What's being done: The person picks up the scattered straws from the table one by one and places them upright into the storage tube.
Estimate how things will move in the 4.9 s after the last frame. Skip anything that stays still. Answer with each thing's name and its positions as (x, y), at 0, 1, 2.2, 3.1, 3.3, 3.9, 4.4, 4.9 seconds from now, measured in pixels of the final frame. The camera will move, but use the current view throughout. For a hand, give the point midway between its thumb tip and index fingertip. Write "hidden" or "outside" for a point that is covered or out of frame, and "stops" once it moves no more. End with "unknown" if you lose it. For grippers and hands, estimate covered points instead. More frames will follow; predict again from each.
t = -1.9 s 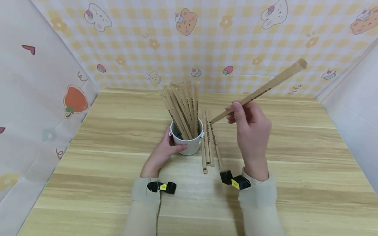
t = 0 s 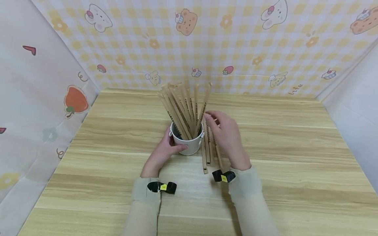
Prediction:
paper-wrapped straw: (216, 144) (216, 144) (212, 140) (211, 140) (211, 140) (214, 137) (226, 119) (250, 107)
right hand: (204, 114) (208, 132) (212, 141) (210, 141) (210, 140) (211, 136) (222, 119) (232, 109)

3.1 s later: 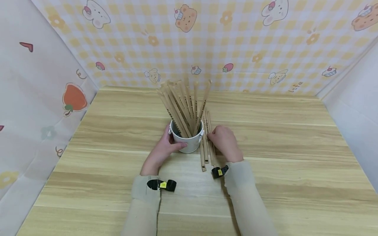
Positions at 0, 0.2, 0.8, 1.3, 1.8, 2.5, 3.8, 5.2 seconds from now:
paper-wrapped straw: (211, 138) (211, 138) (214, 135) (227, 117) (251, 104) (214, 109) (204, 110) (198, 108)
right hand: (210, 139) (210, 138) (211, 134) (222, 117) (233, 107) (205, 116) (197, 119) (206, 133)

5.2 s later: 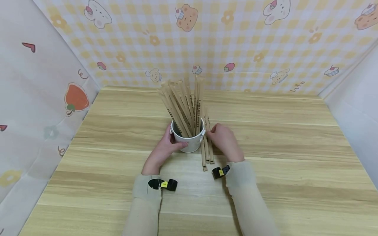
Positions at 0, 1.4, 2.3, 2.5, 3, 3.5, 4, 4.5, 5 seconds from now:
paper-wrapped straw: (209, 136) (211, 132) (249, 92) (242, 93) (200, 105) (195, 107) (194, 108) (194, 109) hidden
right hand: (207, 133) (209, 135) (230, 105) (223, 106) (196, 119) (191, 123) (192, 124) (206, 113) (207, 126)

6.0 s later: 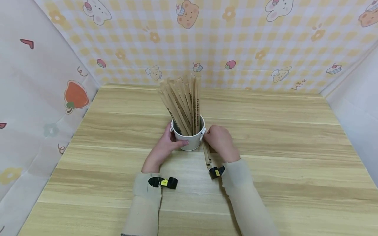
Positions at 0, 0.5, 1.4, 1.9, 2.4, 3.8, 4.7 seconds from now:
paper-wrapped straw: (206, 136) (205, 134) (214, 120) (217, 108) (218, 100) (197, 104) (195, 106)
right hand: (207, 138) (206, 137) (212, 123) (214, 115) (214, 110) (194, 118) (193, 122)

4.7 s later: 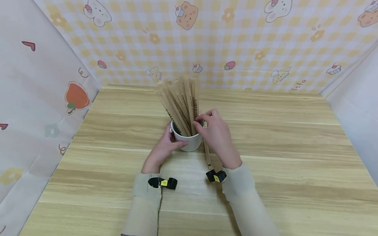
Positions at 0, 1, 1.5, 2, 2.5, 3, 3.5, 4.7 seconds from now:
paper-wrapped straw: (206, 144) (206, 144) (206, 144) (206, 144) (205, 141) (209, 136) (219, 117) (183, 109)
right hand: (193, 122) (201, 114) (204, 115) (207, 122) (205, 136) (209, 135) (218, 114) (184, 124)

